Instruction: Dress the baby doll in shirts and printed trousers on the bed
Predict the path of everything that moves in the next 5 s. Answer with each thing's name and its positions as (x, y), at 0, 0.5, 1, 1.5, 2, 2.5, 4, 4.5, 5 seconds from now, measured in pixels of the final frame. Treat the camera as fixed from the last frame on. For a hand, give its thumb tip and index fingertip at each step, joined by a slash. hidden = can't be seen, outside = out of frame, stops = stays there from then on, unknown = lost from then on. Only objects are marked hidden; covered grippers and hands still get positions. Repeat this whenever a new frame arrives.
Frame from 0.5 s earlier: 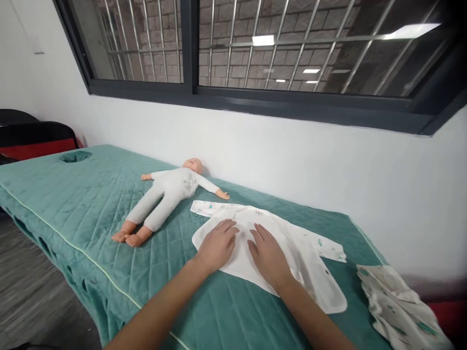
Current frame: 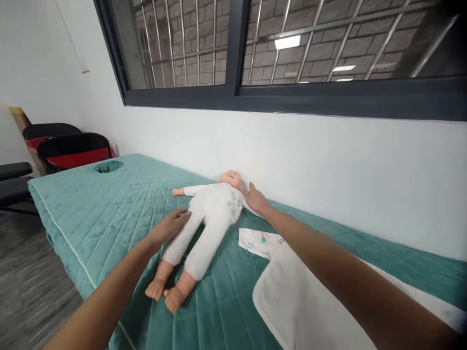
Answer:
baby doll with white cloth body: (215, 207) (218, 206) (373, 309) (386, 321) (376, 323) (395, 336) outside outside (430, 348)
white printed baby shirt: (328, 301) (328, 301) (328, 301) (328, 301) (358, 328) (364, 340) (361, 330) (366, 329) (377, 331)
left hand: (190, 210)/(190, 211) (197, 199)/(204, 213) outside/(360, 313) (396, 344)/(380, 335) (302, 270)/(296, 263) (289, 255)/(291, 258) (287, 254)/(281, 250) (288, 257)/(279, 257) (332, 256)/(321, 259)
right hand: (240, 186)/(246, 182) (244, 166)/(258, 167) (381, 231)/(378, 223) (384, 242)/(384, 234) (305, 257)/(293, 244) (309, 252)/(301, 241) (408, 263)/(393, 247) outside outside/(450, 303)

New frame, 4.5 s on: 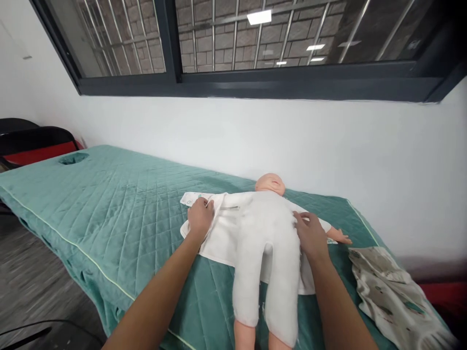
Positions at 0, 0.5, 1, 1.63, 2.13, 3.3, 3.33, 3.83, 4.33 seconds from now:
baby doll with white cloth body: (268, 231) (262, 226) (248, 222) (253, 231) (253, 229) (254, 225) (253, 224) (249, 225) (249, 231)
white printed baby shirt: (259, 237) (258, 234) (257, 230) (248, 216) (243, 223) (251, 217) (251, 217) (251, 217) (258, 234)
left hand: (211, 201)/(208, 203) (228, 192)/(227, 198) (245, 187)/(244, 193) (269, 230)/(271, 228) (227, 249)/(231, 238) (309, 228)/(315, 227) (309, 228)/(315, 228) (302, 222)/(306, 221) (295, 219)/(300, 216)
right hand: (294, 212)/(297, 216) (288, 210)/(290, 209) (275, 212)/(273, 205) (268, 217)/(270, 205) (267, 216)/(269, 205) (265, 223)/(264, 208) (265, 224)/(263, 208) (270, 226)/(267, 207) (295, 231)/(304, 236)

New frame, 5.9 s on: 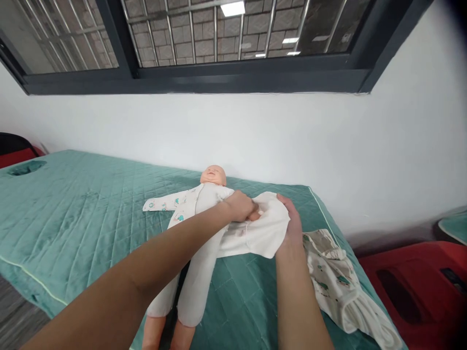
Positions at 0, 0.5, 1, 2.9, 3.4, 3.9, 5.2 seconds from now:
baby doll with white cloth body: (201, 228) (202, 229) (202, 232) (202, 232) (203, 231) (203, 219) (203, 219)
white printed baby shirt: (217, 219) (214, 214) (203, 217) (196, 221) (202, 216) (210, 206) (212, 207)
left hand: (250, 214)/(248, 213) (232, 203)/(236, 203) (212, 179)/(214, 185) (153, 254)/(160, 248) (183, 198)/(196, 199) (176, 184)/(185, 185) (156, 189)/(156, 187)
right hand: (278, 195)/(270, 201) (237, 194)/(237, 186) (208, 207)/(205, 194) (230, 270)/(237, 250) (234, 208)/(224, 218) (243, 198)/(238, 198) (271, 208)/(285, 202)

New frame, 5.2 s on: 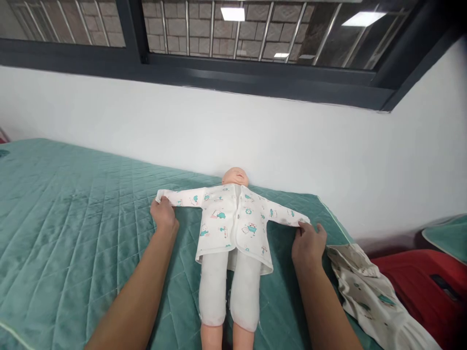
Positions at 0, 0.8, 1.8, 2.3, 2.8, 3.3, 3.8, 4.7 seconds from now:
white printed baby trousers: (372, 297) (372, 297) (372, 297) (368, 296) outside hidden hidden outside
left hand: (166, 195)/(165, 193) (226, 261)/(225, 241) (180, 234)/(172, 224) (179, 241)/(182, 231) outside/(255, 300) unknown
right hand: (299, 221)/(310, 214) (245, 258)/(246, 241) (282, 277)/(287, 258) (361, 280)/(355, 263) unknown

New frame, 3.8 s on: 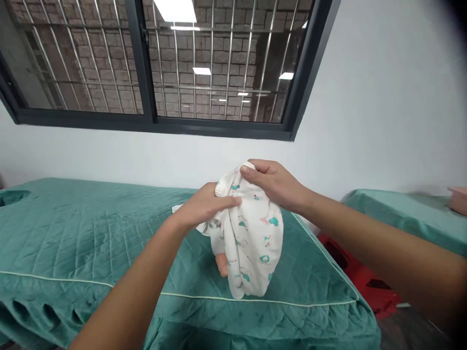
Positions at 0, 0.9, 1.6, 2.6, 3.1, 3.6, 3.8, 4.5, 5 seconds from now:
white printed baby trousers: (250, 228) (202, 232) (213, 246) (226, 284) (228, 263) (233, 249) (232, 246) (226, 239) (222, 235)
left hand: (241, 198)/(245, 192) (204, 209)/(209, 205) (218, 225)/(222, 220) (237, 256)/(236, 251) (237, 229)/(239, 230) (239, 216)/(240, 216) (240, 212)/(239, 213) (223, 207)/(222, 212) (218, 210)/(220, 210)
right hand: (243, 168)/(244, 183) (207, 222)/(204, 223) (223, 213)/(214, 217) (242, 263)/(241, 255) (248, 241)/(247, 236) (250, 226)/(246, 223) (249, 220)/(245, 217) (239, 218)/(240, 214) (221, 208)/(219, 209)

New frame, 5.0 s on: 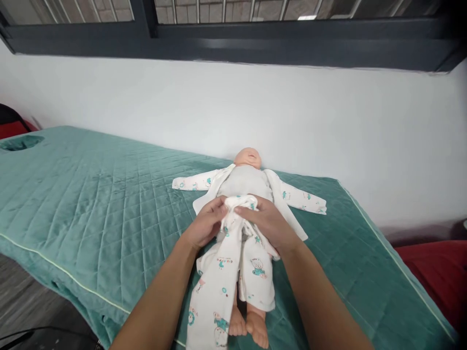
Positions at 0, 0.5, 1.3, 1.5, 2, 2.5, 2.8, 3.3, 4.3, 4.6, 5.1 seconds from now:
white printed baby trousers: (232, 258) (233, 261) (230, 259) (231, 259) (234, 256) (239, 256) (241, 252) (245, 295) (239, 320) (237, 315) (243, 322)
left hand: (232, 208)/(237, 204) (230, 203)/(231, 203) (230, 204)/(229, 211) (228, 203)/(229, 210) (233, 215)/(234, 211) (239, 224)/(242, 208) (238, 220)/(242, 215) (234, 265)/(245, 254) (214, 327)/(209, 330) (210, 312)/(206, 322) (217, 308)/(213, 303)
right hand: (238, 206)/(235, 204) (236, 234)/(228, 220) (233, 241)/(229, 238) (239, 227)/(230, 215) (236, 224)/(231, 214) (242, 212)/(234, 203) (237, 213)/(231, 208) (233, 239)/(234, 241) (238, 267)/(244, 264) (237, 269)/(242, 263) (241, 267)/(244, 264)

